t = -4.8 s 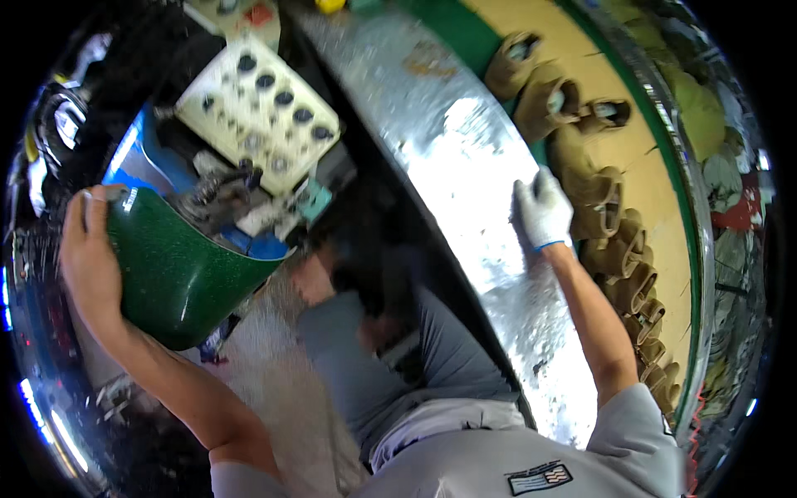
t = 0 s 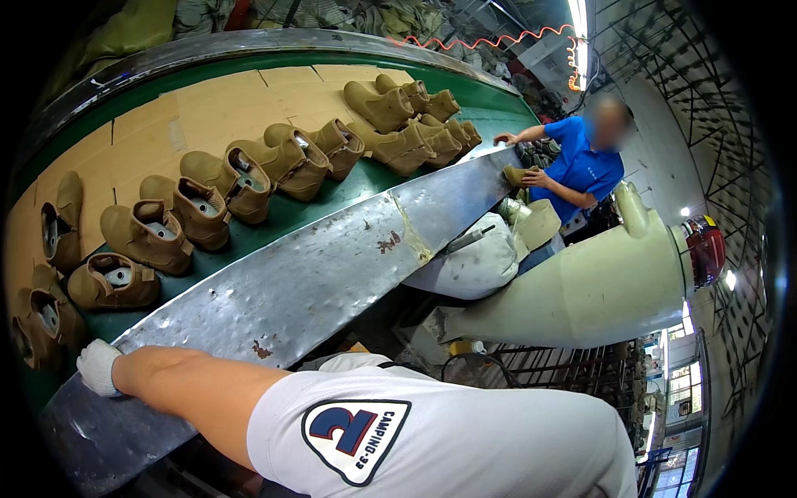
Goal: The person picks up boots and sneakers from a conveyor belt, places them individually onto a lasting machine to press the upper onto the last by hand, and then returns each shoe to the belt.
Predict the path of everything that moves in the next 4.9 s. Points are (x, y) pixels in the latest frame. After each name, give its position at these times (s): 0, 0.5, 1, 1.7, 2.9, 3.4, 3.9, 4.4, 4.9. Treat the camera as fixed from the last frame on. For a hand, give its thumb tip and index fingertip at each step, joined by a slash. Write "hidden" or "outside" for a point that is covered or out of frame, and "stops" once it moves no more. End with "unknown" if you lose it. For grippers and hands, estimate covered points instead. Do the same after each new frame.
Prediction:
right hand: (90, 383)/(93, 369) (90, 381)/(92, 369) (91, 379)/(98, 374) (93, 368)/(98, 354) (95, 359)/(100, 343) (96, 362)/(101, 347) (96, 360)/(99, 344) (91, 362)/(97, 348) (89, 354)/(97, 340)

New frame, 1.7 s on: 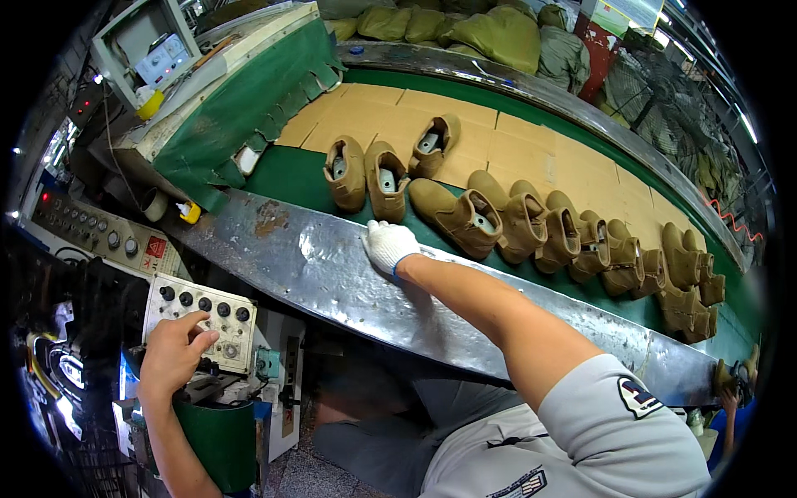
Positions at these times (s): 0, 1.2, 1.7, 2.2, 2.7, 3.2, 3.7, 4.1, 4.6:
left hand: (213, 337)/(204, 320) (222, 327)/(215, 315) (216, 306)/(211, 291) unknown

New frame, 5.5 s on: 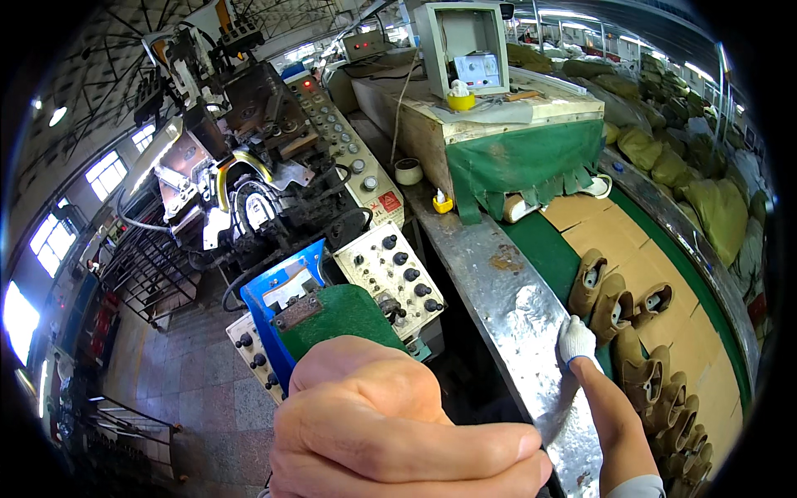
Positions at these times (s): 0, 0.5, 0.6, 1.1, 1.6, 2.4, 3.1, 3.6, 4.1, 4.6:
left hand: outside outside outside outside/(637, 493) (435, 495)/outside unknown

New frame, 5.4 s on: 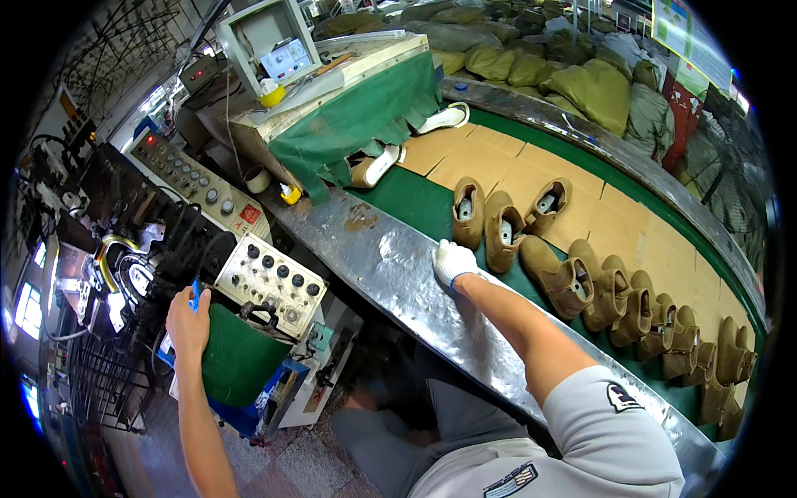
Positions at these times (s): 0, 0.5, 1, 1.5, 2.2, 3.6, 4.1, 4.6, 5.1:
black lace-up shoe with yellow laces: (446, 118) (446, 118) (446, 118) (446, 118) (452, 125) (145, 247) (126, 273) (123, 277) (126, 279)
left hand: (207, 294)/(190, 289) (187, 297)/(182, 313) (190, 322)/(186, 328) (193, 321)/(187, 328) (185, 349)/(183, 347) (168, 280)/(170, 288) (145, 310)/(146, 311) (143, 316)/(159, 306) (149, 317)/(163, 304)
right hand: (435, 249)/(445, 251) (435, 248)/(445, 249) (447, 258)/(453, 250) (424, 211)/(437, 217) (438, 131)/(452, 142) (185, 245)/(203, 256) (155, 268)/(171, 281) (154, 280)/(160, 286) (155, 278)/(164, 288)

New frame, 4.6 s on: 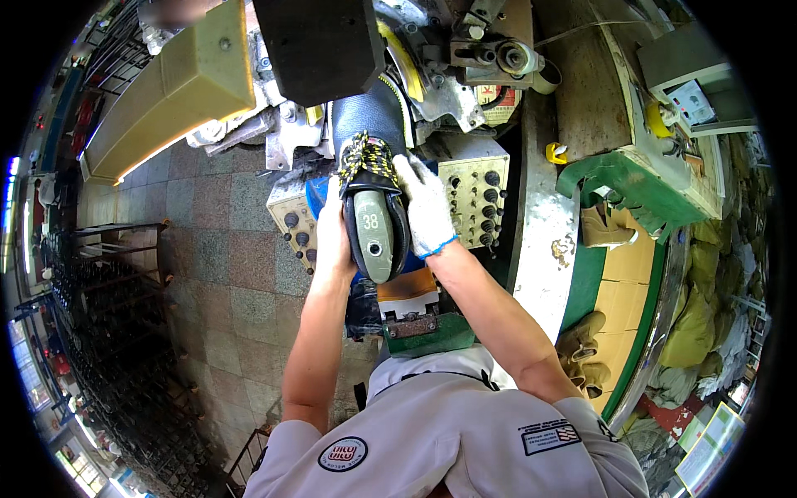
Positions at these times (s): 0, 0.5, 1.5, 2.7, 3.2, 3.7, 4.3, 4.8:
black lace-up shoe with yellow laces: (372, 168) (372, 166) (367, 174) (395, 175) (392, 178) (385, 187) (486, 335) (602, 415)
left hand: (330, 178)/(362, 173) (336, 178)/(370, 173) (358, 187)/(377, 179) (385, 213)/(349, 187) (385, 212)/(348, 187) (394, 209)/(352, 183) (431, 330)/(435, 281) (460, 316)/(461, 276)
right hand: (397, 160)/(388, 153) (400, 156)/(390, 156) (401, 160)/(393, 162) (456, 284)/(453, 258) (454, 283)/(452, 257) (477, 274)/(475, 252) (537, 244)/(472, 217) (589, 300)/(552, 246)

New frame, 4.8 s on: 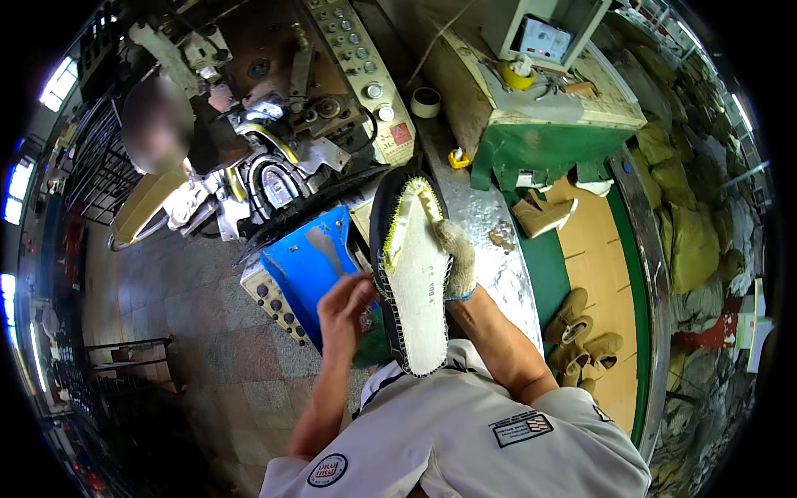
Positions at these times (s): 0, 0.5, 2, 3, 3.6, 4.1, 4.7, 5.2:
black lace-up shoe with yellow laces: (411, 261) (450, 265) (613, 252) (599, 269) stops
tan suede boot with white edge: (543, 215) (543, 215) (543, 215) (410, 250) (316, 240) (309, 234) (318, 236) (320, 236)
left hand: (358, 288)/(365, 269) (415, 271)/(409, 237) (341, 295)/(332, 296) (356, 212)/(355, 209) (272, 232)/(268, 225) (274, 234)/(297, 231) stops
right hand: (444, 224)/(401, 206) (455, 261)/(432, 220) (593, 252)/(607, 252) (425, 234)/(406, 236) (314, 205)/(307, 205) (300, 217)/(299, 206) (315, 203)/(307, 208) (307, 210)/(305, 217)

